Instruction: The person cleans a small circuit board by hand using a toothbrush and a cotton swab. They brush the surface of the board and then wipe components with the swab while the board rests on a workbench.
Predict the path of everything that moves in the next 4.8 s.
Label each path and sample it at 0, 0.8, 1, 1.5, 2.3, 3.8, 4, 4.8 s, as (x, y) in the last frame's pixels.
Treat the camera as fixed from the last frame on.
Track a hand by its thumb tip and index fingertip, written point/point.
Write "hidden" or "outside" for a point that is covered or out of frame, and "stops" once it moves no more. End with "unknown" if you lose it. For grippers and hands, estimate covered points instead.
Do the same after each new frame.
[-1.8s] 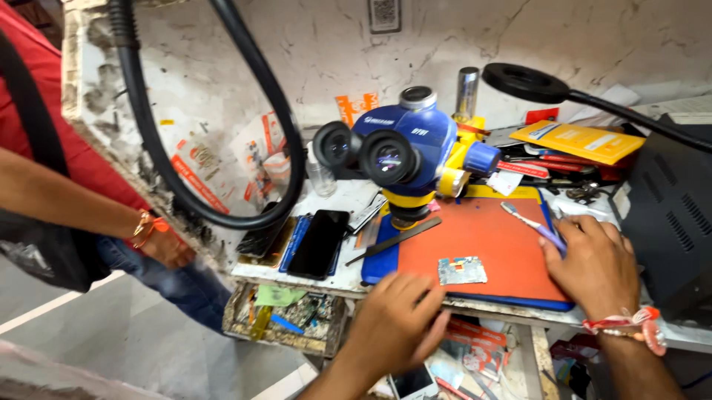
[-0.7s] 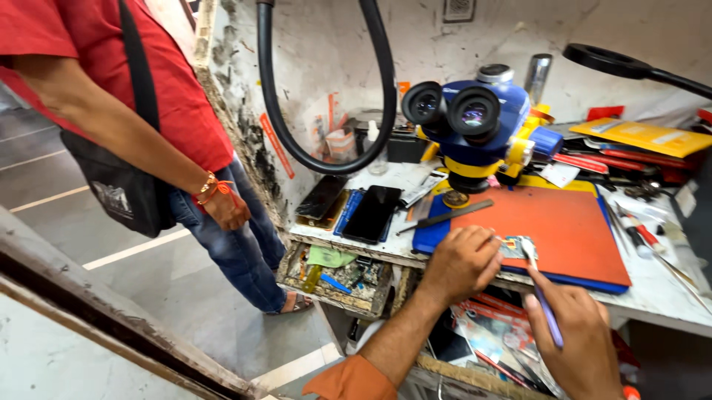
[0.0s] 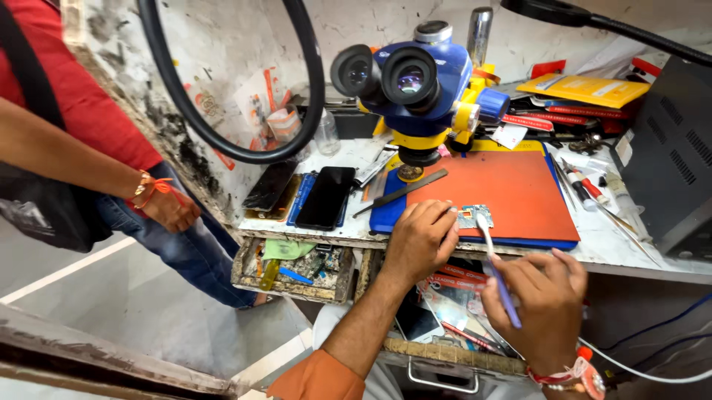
purple and white toothbrush: (496, 269) (486, 254) (481, 252) (483, 253) (517, 235) (506, 224) (501, 222) (502, 212)
left hand: (457, 227)/(455, 212) (454, 223)/(457, 206) (454, 224)/(454, 206) (452, 225)/(452, 209) (449, 224)/(450, 210) (446, 231)/(439, 205) (445, 230)/(442, 215) (444, 232)/(439, 203)
right hand: (493, 278)/(493, 259) (469, 280)/(486, 251) (467, 284)/(480, 244) (468, 277)/(483, 249) (535, 252)/(522, 239) (530, 238)/(506, 221) (533, 230)/(501, 219) (518, 221)/(501, 211)

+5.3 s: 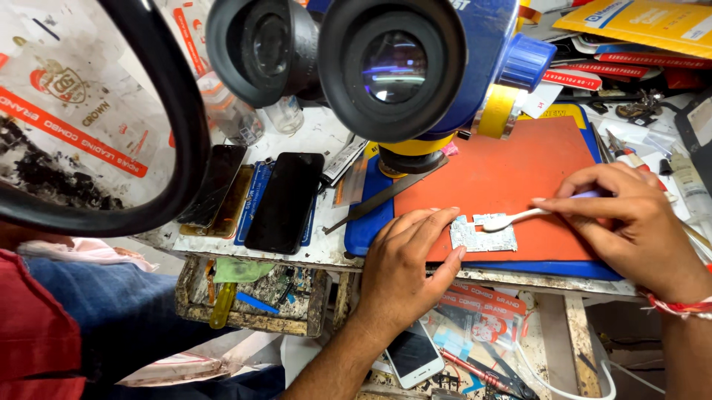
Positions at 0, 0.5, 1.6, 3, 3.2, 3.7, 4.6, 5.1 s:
left hand: (460, 253)/(455, 211) (459, 253)/(451, 211) (458, 255)/(452, 215) (482, 252)/(499, 183) (478, 250)/(488, 184) (476, 247)/(486, 188) (474, 251)/(483, 192) (475, 252)/(484, 194)
right hand: (567, 217)/(545, 205) (566, 212)/(551, 202) (564, 218)/(549, 204) (576, 215)/(560, 199) (571, 215)/(556, 206) (568, 215)/(556, 201) (574, 224)/(554, 210) (574, 228)/(555, 210)

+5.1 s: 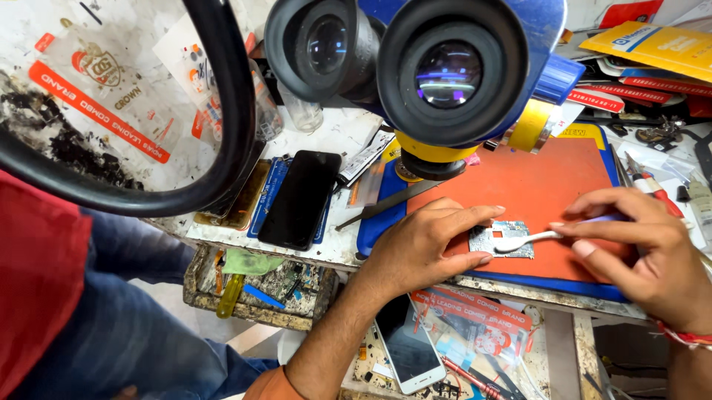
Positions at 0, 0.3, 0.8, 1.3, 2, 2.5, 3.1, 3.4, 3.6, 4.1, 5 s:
left hand: (486, 264)/(499, 208) (486, 263)/(497, 213) (484, 263)/(496, 215) (481, 264)/(490, 217) (481, 265)/(490, 221) stops
right hand: (584, 249)/(565, 229) (576, 243)/(562, 225) (573, 250)/(558, 230) (565, 243)/(562, 226) (578, 224)/(569, 223) (572, 232)/(563, 218) (571, 235)/(567, 217) (584, 231)/(571, 220) (585, 240)/(570, 226) (587, 235)/(567, 222) (585, 241)/(563, 226)

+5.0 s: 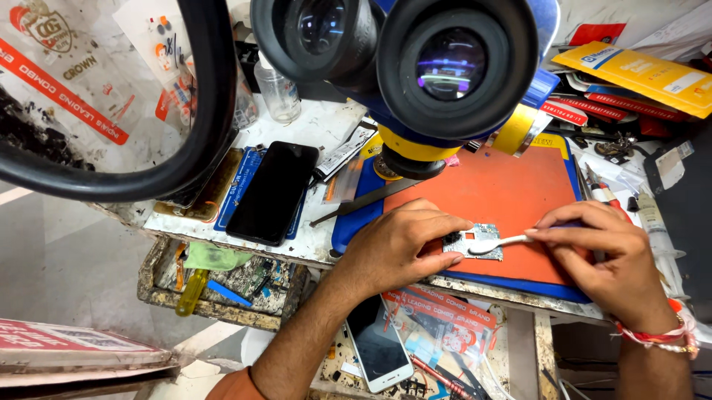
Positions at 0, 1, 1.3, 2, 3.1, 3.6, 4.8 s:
right hand: (556, 247)/(537, 232) (549, 255)/(534, 239) (563, 249)/(539, 233) (558, 240)/(540, 228) (568, 234)/(547, 220) (569, 238)/(551, 226) (568, 236)/(548, 229)

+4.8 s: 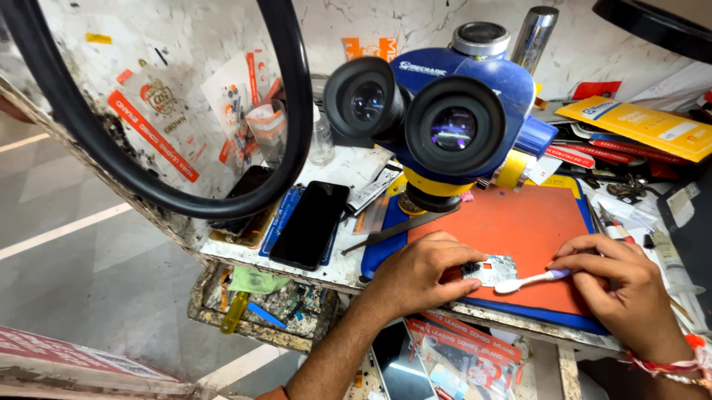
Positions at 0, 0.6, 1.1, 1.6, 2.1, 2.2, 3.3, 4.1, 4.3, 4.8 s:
purple and white toothbrush: (552, 274) (558, 271) (557, 274) (555, 268) (542, 267) (540, 265) (550, 272) stops

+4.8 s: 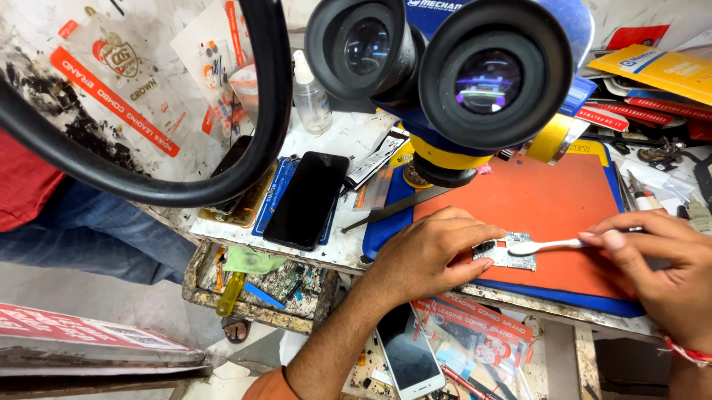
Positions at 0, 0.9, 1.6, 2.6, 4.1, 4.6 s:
purple and white toothbrush: (576, 242) (561, 251) (579, 251) (571, 256) (568, 248) (564, 253)
right hand: (601, 233)/(588, 229) (588, 256)/(580, 252) (607, 238)/(594, 244) (580, 248)/(588, 247) (581, 246)/(586, 240) (577, 254)/(580, 249)

